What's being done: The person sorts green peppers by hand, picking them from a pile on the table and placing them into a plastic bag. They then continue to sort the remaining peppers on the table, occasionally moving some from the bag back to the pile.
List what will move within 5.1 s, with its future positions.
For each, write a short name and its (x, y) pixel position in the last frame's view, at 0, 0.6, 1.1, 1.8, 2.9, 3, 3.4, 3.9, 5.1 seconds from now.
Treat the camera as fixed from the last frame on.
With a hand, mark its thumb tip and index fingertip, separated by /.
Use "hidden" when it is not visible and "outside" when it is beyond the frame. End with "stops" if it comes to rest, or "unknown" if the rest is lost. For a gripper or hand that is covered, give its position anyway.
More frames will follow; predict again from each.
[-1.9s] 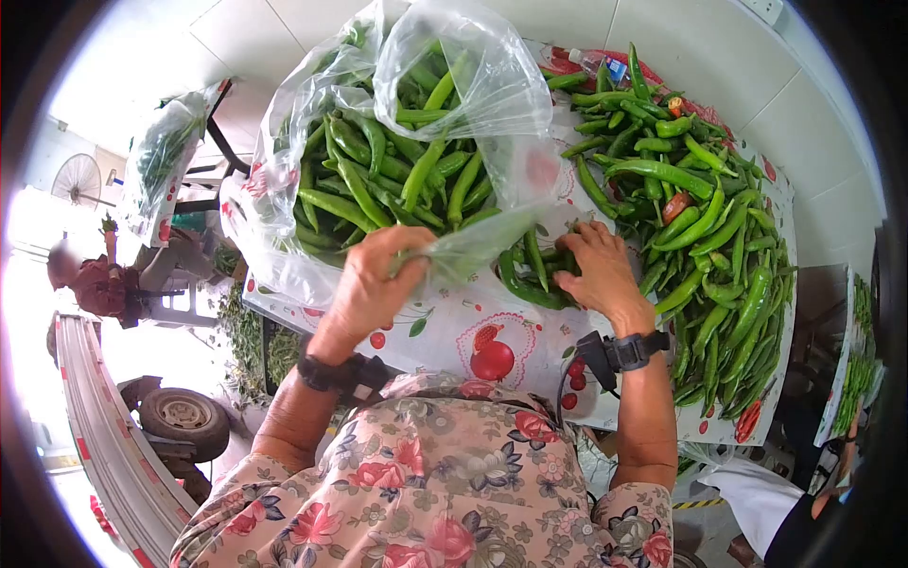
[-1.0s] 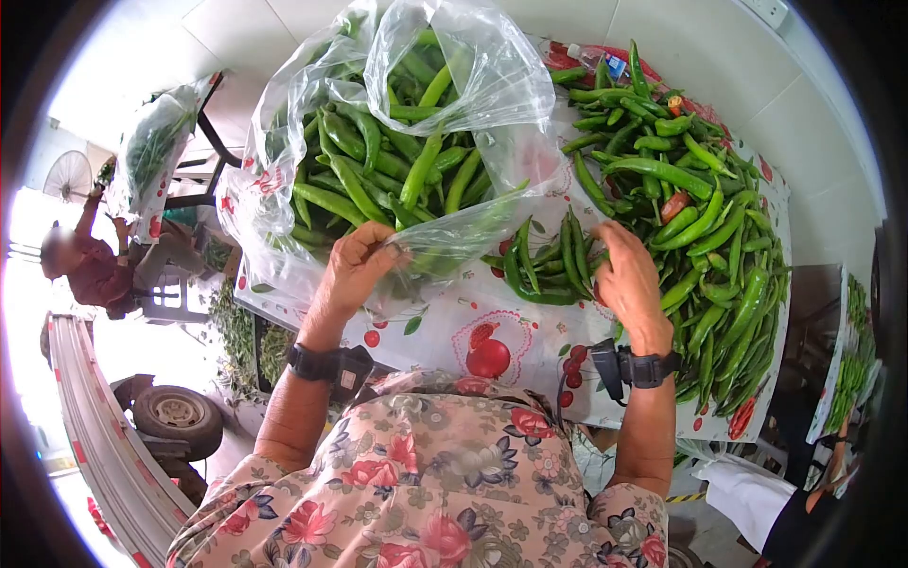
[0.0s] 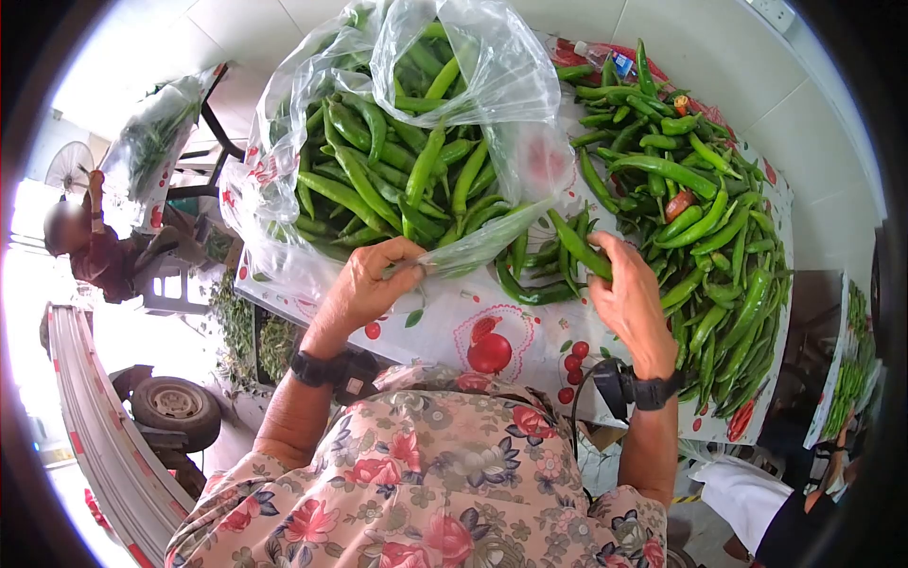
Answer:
clear plastic bag of peppers: (397, 149) (396, 150) (397, 150) (400, 159) (330, 170) (350, 171) (385, 165) (381, 172) (377, 166)
light green pepper: (580, 247) (558, 246) (565, 262) (622, 256) (361, 229) stops
slender green pepper: (583, 242) (583, 242) (583, 242) (587, 215) (342, 251) (342, 251) hidden hidden hidden
curved dark green pepper: (522, 293) (522, 293) (522, 293) (522, 293) (522, 293) (522, 293) (522, 293) (522, 293) (542, 265)
medium green pepper: hidden hidden hidden (559, 240) (559, 240) (559, 240) (559, 240) (583, 222) (572, 295)
left hand: (421, 273)/(421, 264) (422, 281)/(424, 267) (427, 289)/(428, 275) (390, 311)/(397, 282) (279, 308)/(272, 298) (284, 295)/(280, 284) (311, 267)/(312, 258) (333, 285)/(332, 268) (365, 303)/(373, 273)
right hand: (597, 278)/(594, 244) (583, 276)/(576, 239) (580, 282)/(586, 260) (622, 287)/(630, 260) (447, 168)/(433, 136) (559, 185)/(554, 166) (575, 252)/(580, 243) (602, 246)/(605, 234) (567, 310)/(575, 285)

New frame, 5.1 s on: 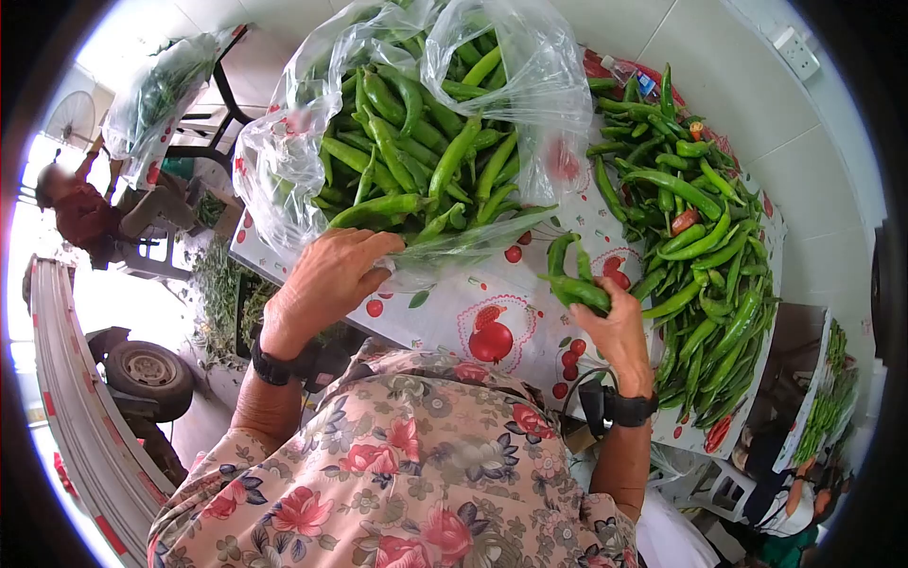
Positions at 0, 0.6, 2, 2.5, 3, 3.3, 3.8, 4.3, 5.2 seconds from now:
clear plastic bag of peppers: (414, 139) (414, 134) (431, 118) (430, 101) (437, 100) (439, 101) (438, 103) (433, 107) (431, 116)
curved dark green pepper: (558, 260) (382, 192) hidden hidden hidden hidden hidden hidden hidden
medium green pepper: (579, 293) (411, 228) (440, 223) stops
thin dark green pepper: (585, 267) (384, 210) hidden hidden hidden hidden hidden hidden hidden
short red-orange pepper: (697, 129) (697, 129) (697, 129) (700, 130) (693, 137) (672, 142) (617, 150) (582, 199) (609, 270)
left hand: (381, 276)/(394, 246) (385, 302)/(392, 294) (389, 245)/(399, 232) (398, 240)/(404, 232) (403, 237)/(407, 229) stops
right hand: (575, 306)/(584, 283) (430, 221)/(418, 184) (703, 187)/(708, 168) (705, 135)/(711, 121) (693, 147)/(697, 135) (679, 149)/(675, 139) (622, 164)/(627, 143) (589, 207)/(586, 186) (594, 273)/(605, 245)

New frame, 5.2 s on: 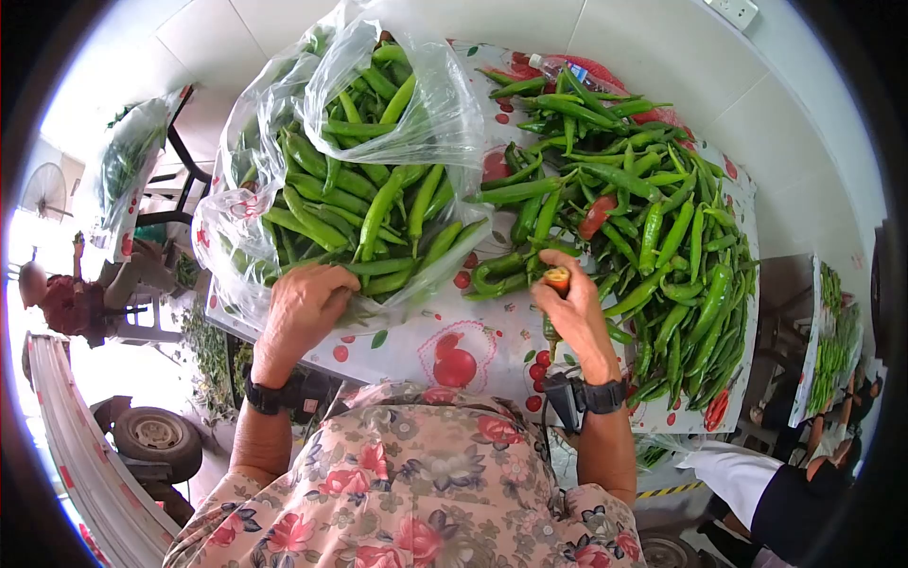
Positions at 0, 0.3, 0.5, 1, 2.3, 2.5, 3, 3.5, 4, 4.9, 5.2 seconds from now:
clear plastic bag of peppers: (348, 168) (347, 161) (349, 165) (351, 165) (368, 186) (365, 187) (351, 185) (336, 188) (338, 196) (339, 193) (337, 185)
short red-orange pepper: (558, 278) (580, 249) (546, 273) (605, 288) hidden hidden hidden hidden hidden hidden hidden
curved red-brown pepper: (596, 216) (597, 208) (549, 221) (549, 221) (549, 221) (549, 221) (549, 221) (549, 221) (549, 221) (583, 206) (572, 214)
small green pepper: hidden hidden hidden hidden hidden hidden hidden hidden (539, 291) (609, 209) (589, 202)
left hand: (346, 294)/(348, 286) (346, 292)/(350, 286) (345, 294)/(348, 287) (347, 293)/(350, 286) (352, 289)/(358, 281) (352, 290)/(358, 282) (343, 313)/(348, 304) (342, 334)/(347, 322) (343, 328)/(347, 311) (242, 263)/(207, 224) (223, 263)/(211, 241)
right hand: (539, 286)/(548, 253) (556, 259)/(564, 229) (528, 282)/(532, 250) (595, 305)/(599, 258) (633, 464)/(622, 460) (655, 468)/(652, 461) (697, 374)/(700, 361) (554, 293)/(559, 259) (547, 304)/(552, 274) (585, 226)/(594, 218) (576, 220)/(577, 212)

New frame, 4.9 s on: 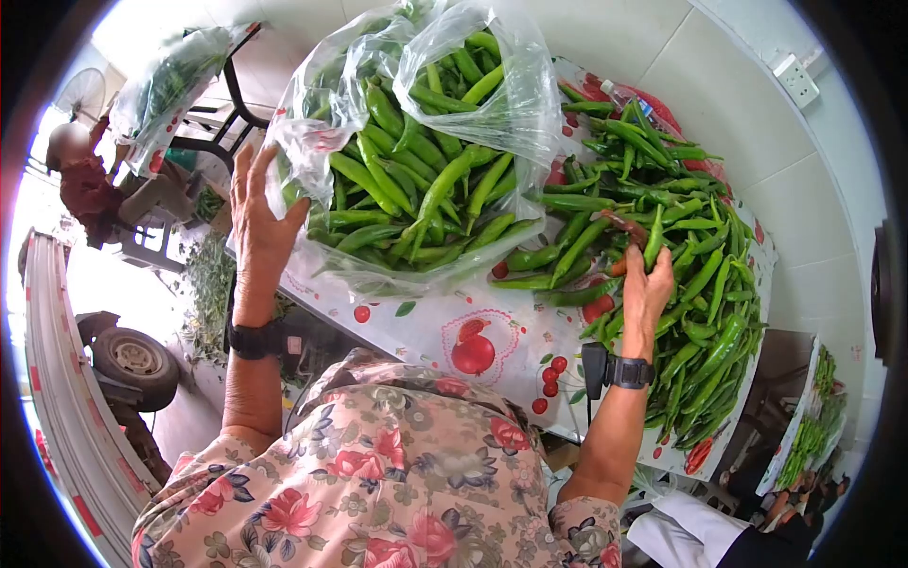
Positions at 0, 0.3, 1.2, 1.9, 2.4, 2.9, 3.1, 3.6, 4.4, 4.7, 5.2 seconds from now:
clear plastic bag of peppers: (414, 153) (410, 146) (319, 154) (414, 162) (430, 165) (428, 157) (430, 154) (431, 147) (432, 148) (424, 151) (356, 143)
curved red-brown pepper: (629, 230) (620, 235) (264, 204) (302, 199) hidden hidden hidden hidden hidden hidden (295, 201)
long light green pepper: hidden hidden hidden (658, 322) (650, 315) (629, 223) (621, 177) (622, 196) (622, 226) (640, 227) (392, 174)
large thick green pepper: hidden hidden hidden (578, 194) (578, 194) (578, 194) (578, 194) (598, 198) (629, 204) (658, 200) (365, 153)
left hand: (293, 196)/(272, 145) (272, 191)/(264, 167) (164, 231)/(217, 154) (247, 171)/(252, 137) (308, 191)/(316, 172) (314, 196)/(322, 180) (318, 195)/(325, 181) (324, 192)/(333, 180) (324, 193)/(333, 181) (317, 194)/(328, 177) (210, 215)/(218, 154)
right hand: (630, 249)/(638, 243) (627, 239)/(626, 233) (516, 170)/(506, 160) (608, 357)/(620, 341) (630, 339)/(642, 324) (616, 250)/(628, 233) (608, 194)/(625, 183) (564, 205)/(581, 179) (633, 202)/(636, 204) (682, 209)/(681, 206) (418, 176)/(409, 168)

